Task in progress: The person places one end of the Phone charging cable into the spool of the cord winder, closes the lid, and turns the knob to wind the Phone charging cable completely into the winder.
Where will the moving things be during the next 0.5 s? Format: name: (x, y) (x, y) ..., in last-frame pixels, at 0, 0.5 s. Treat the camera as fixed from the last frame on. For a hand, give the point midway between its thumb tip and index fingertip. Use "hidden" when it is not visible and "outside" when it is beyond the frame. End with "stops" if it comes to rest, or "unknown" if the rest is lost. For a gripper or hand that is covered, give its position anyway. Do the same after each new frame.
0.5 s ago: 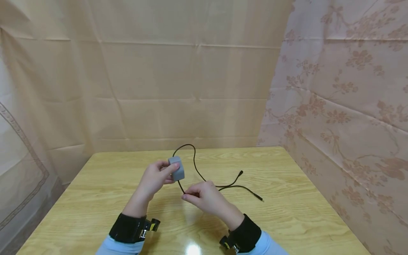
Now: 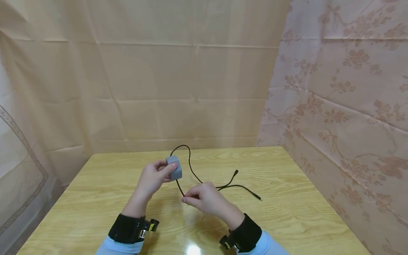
black phone charging cable: (194, 175) (185, 177)

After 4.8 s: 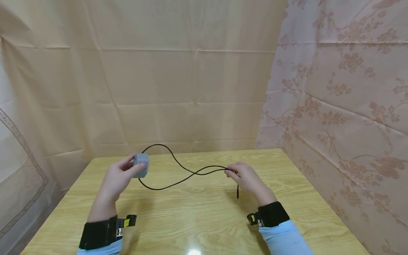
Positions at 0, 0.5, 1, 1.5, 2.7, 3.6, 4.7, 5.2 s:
gray hexagonal cord winder: (141, 165) (135, 165) (127, 165) (125, 165) (126, 169) (130, 169) (150, 171) (157, 164)
black phone charging cable: (193, 174) (191, 163) (189, 158) (189, 159) (190, 160) (192, 163) (197, 184) (198, 188)
left hand: (140, 158) (135, 159) (126, 158) (124, 159) (126, 163) (131, 164) (151, 165) (159, 161)
right hand: (226, 174) (237, 169) (246, 165) (251, 167) (254, 166) (252, 170) (239, 183) (235, 168)

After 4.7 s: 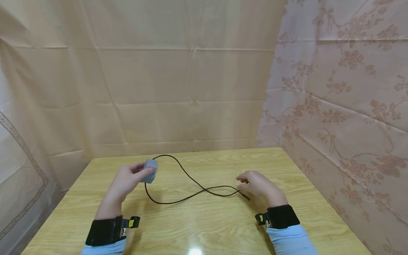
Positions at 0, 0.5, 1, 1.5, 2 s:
gray hexagonal cord winder: (150, 171) (156, 164) (171, 168) (186, 180) (188, 182)
black phone charging cable: (197, 183) (198, 188) (201, 189) (206, 190) (208, 190)
left hand: (150, 165) (159, 161) (175, 168) (191, 178) (192, 181)
right hand: (238, 182) (234, 167) (220, 167) (205, 177) (205, 181)

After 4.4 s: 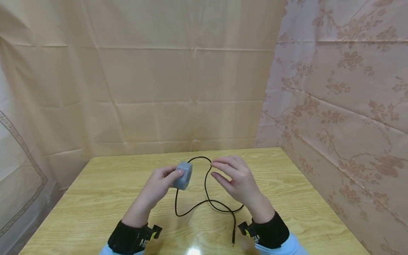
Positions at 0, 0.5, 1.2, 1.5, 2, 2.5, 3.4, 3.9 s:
gray hexagonal cord winder: (183, 176) (185, 179) (194, 190) (196, 182) (198, 179) (197, 180) (187, 165) (180, 160)
left hand: (184, 169) (188, 174) (197, 185) (194, 178) (193, 181) (194, 185) (184, 167) (177, 162)
right hand: (211, 169) (204, 175) (201, 186) (204, 179) (207, 177) (206, 179) (219, 163) (210, 160)

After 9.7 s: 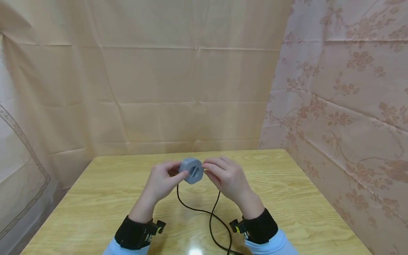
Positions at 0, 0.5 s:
black phone charging cable: (212, 212) (213, 222)
right hand: (204, 170) (197, 179)

